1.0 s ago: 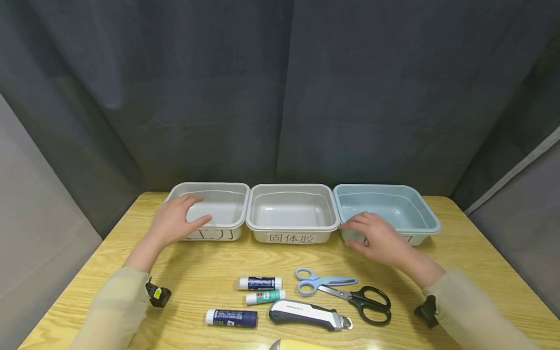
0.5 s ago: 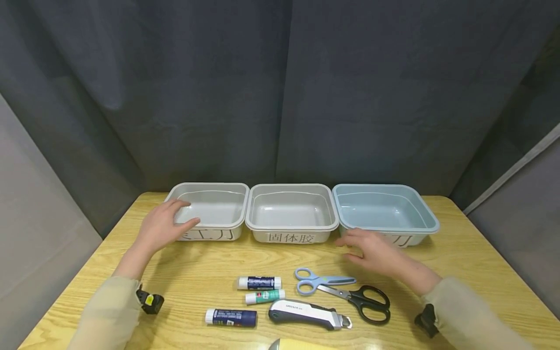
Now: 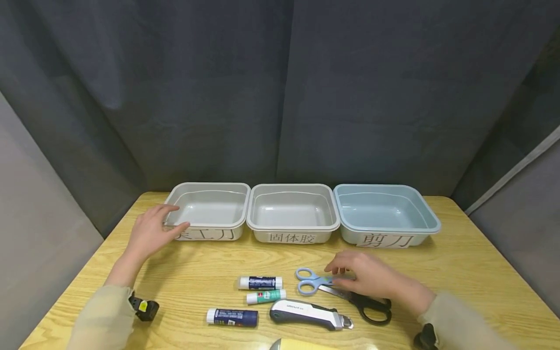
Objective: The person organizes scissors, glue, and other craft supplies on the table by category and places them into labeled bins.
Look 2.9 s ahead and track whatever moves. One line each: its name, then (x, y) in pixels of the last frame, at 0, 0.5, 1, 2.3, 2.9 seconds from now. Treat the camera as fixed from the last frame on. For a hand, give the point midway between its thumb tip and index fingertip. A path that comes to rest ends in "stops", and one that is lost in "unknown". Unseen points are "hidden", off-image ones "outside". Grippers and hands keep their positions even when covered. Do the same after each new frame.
white and black utility knife: (310, 314) (310, 314) (309, 313) (304, 292) (285, 261)
left hand: (195, 214) (184, 214) (178, 215) stops
right hand: (336, 275) (326, 299) (322, 312) (321, 287) (305, 258)

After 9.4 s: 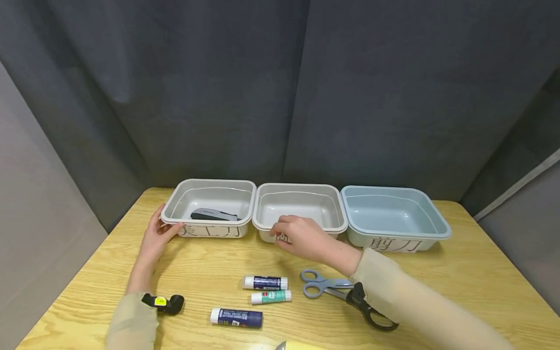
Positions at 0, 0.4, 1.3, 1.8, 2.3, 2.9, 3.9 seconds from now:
yellow utility knife: (304, 347) (304, 347) (304, 347) (304, 347) (304, 347) (307, 345) (291, 280)

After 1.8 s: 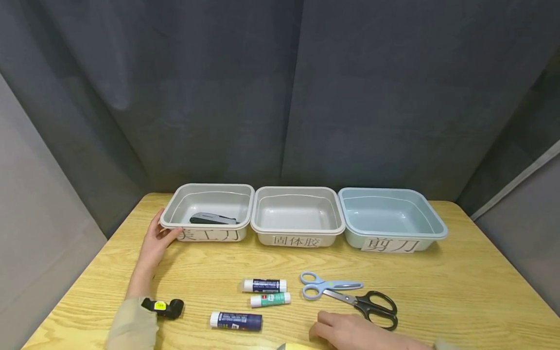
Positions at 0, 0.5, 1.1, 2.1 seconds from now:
yellow utility knife: (303, 348) (303, 348) (306, 346) (289, 282)
right hand: (320, 346) outside (327, 349) (314, 282)

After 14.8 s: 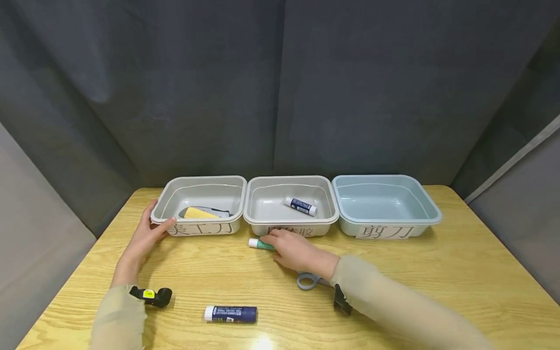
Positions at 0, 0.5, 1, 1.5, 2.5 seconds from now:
small green glue stick: (265, 245) (264, 251) (264, 253) (267, 235) (283, 201)
right hand: (275, 247) (276, 248) (277, 252) (280, 236) (293, 204)

